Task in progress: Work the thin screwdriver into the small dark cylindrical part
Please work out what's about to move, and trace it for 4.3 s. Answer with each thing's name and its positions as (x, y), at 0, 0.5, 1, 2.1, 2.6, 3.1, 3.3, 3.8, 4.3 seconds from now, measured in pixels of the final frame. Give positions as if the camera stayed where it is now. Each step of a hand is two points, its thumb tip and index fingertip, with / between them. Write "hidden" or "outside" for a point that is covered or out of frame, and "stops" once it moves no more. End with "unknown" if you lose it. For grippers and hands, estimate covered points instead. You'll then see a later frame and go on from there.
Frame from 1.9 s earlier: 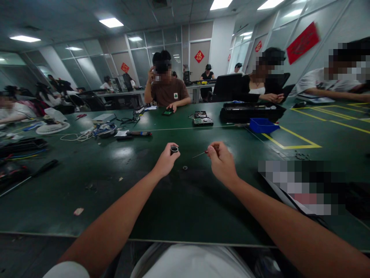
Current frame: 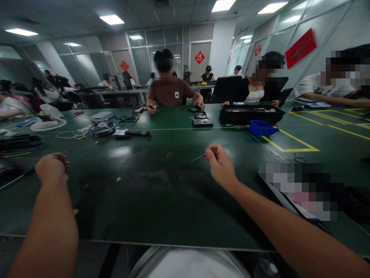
thin screwdriver: (203, 156) (204, 157) (203, 157) (203, 156) (203, 156) (202, 156) (199, 158) (204, 166) (203, 153)
small dark cylindrical part: (61, 161) (65, 162) (69, 163) hidden (61, 164) (60, 158) (97, 144) (184, 160) (182, 159)

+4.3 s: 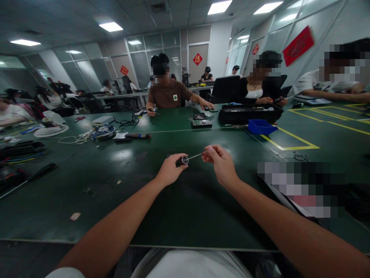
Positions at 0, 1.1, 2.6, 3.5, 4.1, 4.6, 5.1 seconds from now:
small dark cylindrical part: (182, 161) (182, 162) (181, 162) (181, 161) (181, 163) (176, 153) (182, 163)
left hand: (186, 166)/(189, 156) (186, 166)/(189, 156) (184, 164)/(188, 155) (184, 165)/(188, 155) (184, 167)/(188, 157) (181, 157)/(180, 148) (187, 164)/(186, 164)
right hand: (207, 146)/(205, 150) (203, 152)/(200, 156) (207, 148)/(204, 151) stops

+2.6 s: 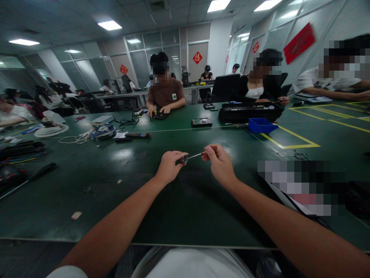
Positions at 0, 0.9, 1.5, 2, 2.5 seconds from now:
small dark cylindrical part: (182, 161) (181, 160) (181, 162) (176, 152) (182, 162)
left hand: (184, 163)/(189, 154) (184, 164)/(188, 154) (184, 166)/(188, 156) (181, 156)/(180, 147) (187, 163)/(186, 163)

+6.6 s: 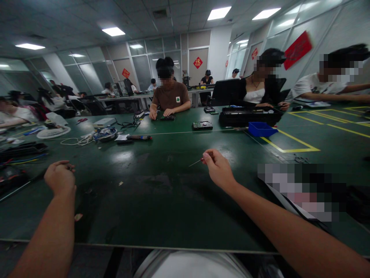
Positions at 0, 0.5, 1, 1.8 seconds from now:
small dark cylindrical part: (69, 168) (151, 156) (185, 166) (183, 162)
left hand: (69, 165)/(68, 164) (151, 156)/(156, 151) (186, 170)/(191, 163) (186, 167)/(189, 157)

